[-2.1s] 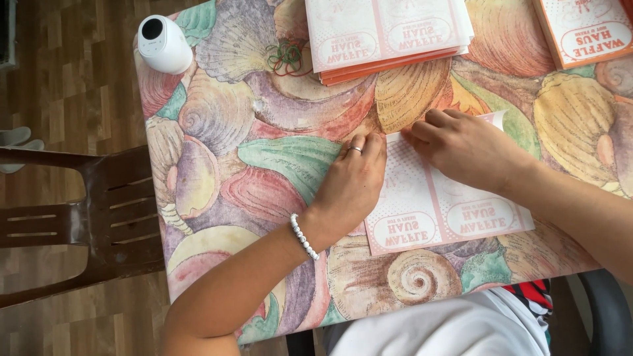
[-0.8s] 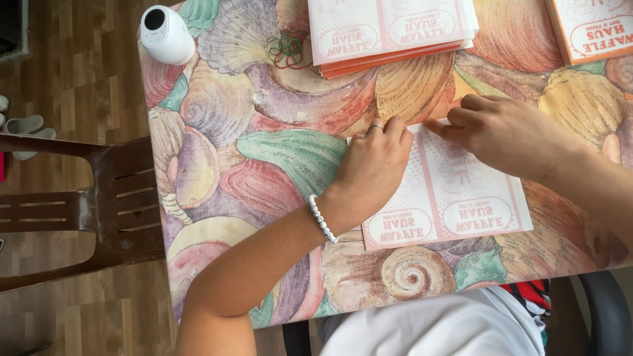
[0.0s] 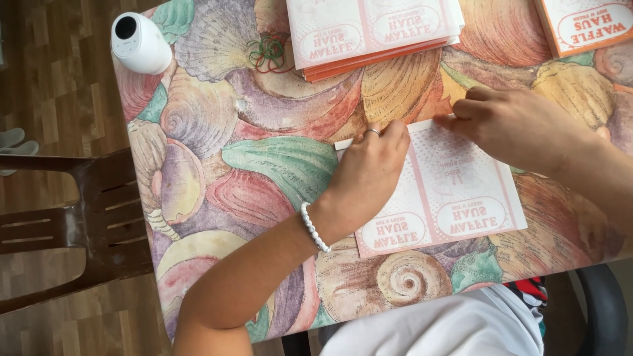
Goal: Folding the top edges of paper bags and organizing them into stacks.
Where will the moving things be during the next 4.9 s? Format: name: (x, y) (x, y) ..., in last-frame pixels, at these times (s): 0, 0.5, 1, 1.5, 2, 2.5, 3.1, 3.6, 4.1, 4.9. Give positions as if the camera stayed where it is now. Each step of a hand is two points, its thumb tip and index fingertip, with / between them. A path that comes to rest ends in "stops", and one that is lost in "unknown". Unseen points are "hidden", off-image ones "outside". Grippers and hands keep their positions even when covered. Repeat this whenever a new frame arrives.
Waffle Haus paper bag: (426, 182) (426, 184) (424, 185) (424, 184) (426, 182) (425, 184) (426, 183) (491, 101) (490, 112) (450, 209)
left hand: (389, 150)/(402, 141) (398, 145)/(418, 125) (373, 155)/(386, 134) (400, 150)/(426, 120) (410, 143)/(439, 121) (409, 141)/(437, 120) (439, 141)/(438, 128) (417, 106)/(402, 115) (413, 125)/(403, 138) (354, 159)/(356, 149)
right hand: (469, 126)/(440, 119) (484, 112)/(465, 105) (483, 124)/(471, 111) (482, 121)/(458, 112) (484, 121)/(486, 128) (507, 121)/(480, 117) (532, 86)/(524, 62) (513, 110)/(521, 76) (590, 47)/outside (385, 114)/(379, 110)

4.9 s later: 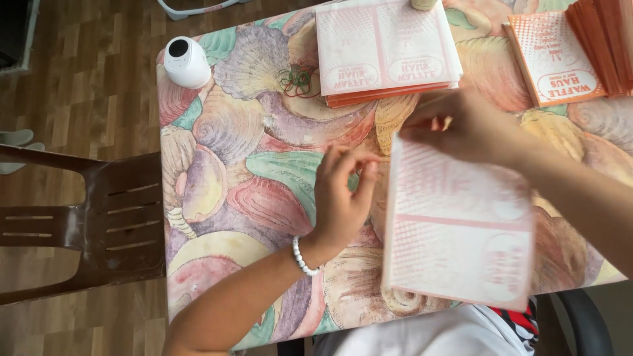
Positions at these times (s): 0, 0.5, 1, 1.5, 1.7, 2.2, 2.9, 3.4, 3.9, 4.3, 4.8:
Waffle Haus paper bag: (460, 220) (430, 217) stops
left hand: (379, 169)/(381, 161) (381, 186)/(378, 157) (382, 186)/(374, 154) (381, 186)/(378, 149) (381, 186)/(375, 156) (382, 186)/(375, 154) (384, 187)/(402, 147) (386, 186)/(401, 152) (392, 179)/(415, 154) (400, 180)/(415, 154) (402, 176)/(425, 157)
right hand: (408, 134)/(403, 132) (388, 148)/(385, 144) (388, 152)/(386, 148) (394, 161)/(397, 162) (408, 165)/(412, 167) (407, 165)/(411, 170) (428, 170)/(414, 163) (462, 171)/(432, 159) (460, 172)/(430, 160) (481, 173)/(447, 157) (498, 175)/(471, 166)

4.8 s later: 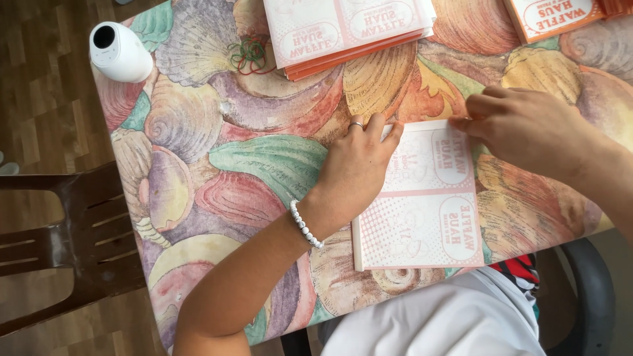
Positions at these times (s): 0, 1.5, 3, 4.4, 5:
Waffle Haus paper bag: (414, 194) (427, 88) (396, 138) (418, 126) (396, 147)
left hand: (376, 150)/(398, 125) (358, 109)/(363, 99) (385, 115)/(340, 48) (371, 117)/(367, 99) (372, 135)/(372, 129)
right hand: (481, 132)/(452, 126) (466, 98)/(460, 66) (394, 118)/(391, 66) (415, 117)/(419, 99) (429, 152)/(449, 122)

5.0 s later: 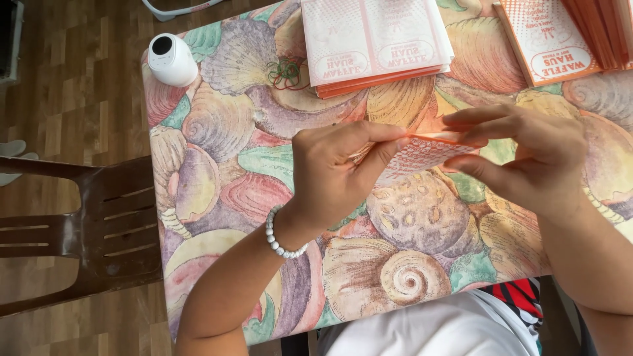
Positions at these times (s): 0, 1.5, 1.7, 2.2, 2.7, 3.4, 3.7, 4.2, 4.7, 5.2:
Waffle Haus paper bag: (420, 155) (436, 142) (444, 173) (423, 162) (443, 140) stops
left hand: (403, 141)/(404, 136) (390, 132)/(388, 126) (404, 147)/(398, 145) (378, 124)/(375, 122) (382, 132)/(377, 132) (399, 164)/(408, 131) (403, 171)/(408, 129) stops
right hand: (447, 164)/(466, 140) (481, 135)/(489, 131) (494, 143)/(508, 124) (389, 143)/(402, 120) (398, 168)/(412, 169) (430, 177)/(418, 171) (463, 174)/(440, 169) (471, 179)/(445, 171) (464, 191)/(452, 169) (457, 163)/(448, 145)

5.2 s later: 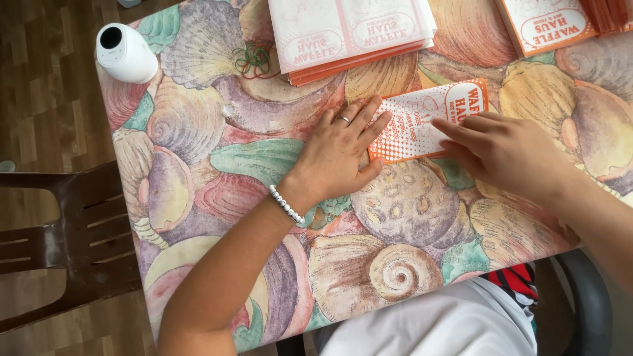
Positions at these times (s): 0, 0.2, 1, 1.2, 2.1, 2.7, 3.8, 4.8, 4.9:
Waffle Haus paper bag: (425, 123) (423, 121) (421, 117) (423, 118) outside outside outside outside outside
left hand: (383, 161)/(390, 114) (385, 161)/(389, 113) (382, 159)/(399, 123) (382, 163)/(392, 119) (389, 144)/(378, 84) (383, 140)/(376, 84) (380, 141)/(373, 92) (377, 137)/(371, 95) (361, 113)/(358, 86)
right hand: (444, 146)/(433, 126) (406, 117)/(393, 103) (449, 167)/(436, 149) (466, 155)/(456, 158) outside outside outside outside outside

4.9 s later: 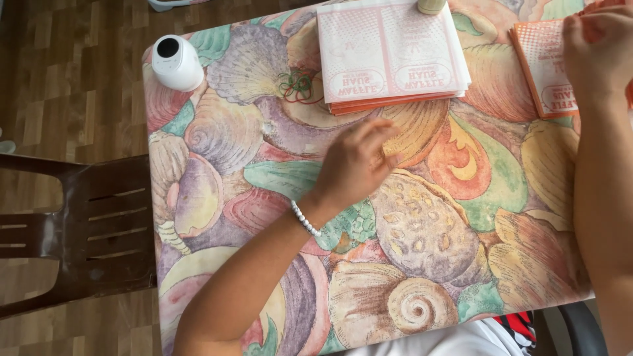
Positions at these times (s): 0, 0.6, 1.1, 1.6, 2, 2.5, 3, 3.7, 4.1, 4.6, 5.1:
few unfolded Waffle Haus sheets: (391, 48) (389, 43) (396, 44) (392, 44) (392, 46) (394, 49) (393, 49) (390, 51) (390, 51) (386, 63) (383, 70)
cream glue stick: (431, 5) (431, 5) (431, 5) (431, 5) (431, 5) (431, 5) (431, 5) (431, 5) (431, 5) (431, 5) (414, 15)
left hand: (397, 154)/(398, 129) (353, 89)/(350, 81) (352, 100)/(356, 91) (355, 92)/(355, 87) (353, 96)/(331, 70) (355, 95)/(351, 93) (353, 89)/(352, 84) (349, 86)/(353, 83) (357, 93)/(347, 80) (361, 94)/(356, 94) (322, 76)/(308, 57)
right hand: (570, 16)/(565, 30) (382, 86)/(380, 87) (410, 76)/(403, 79) (376, 93)/(373, 91) (377, 90)/(380, 85) (385, 79)/(386, 75) (379, 91)/(376, 84) (381, 93)/(376, 79) (389, 79)/(392, 42) (385, 105)/(370, 86) (411, 12)/(411, 8)

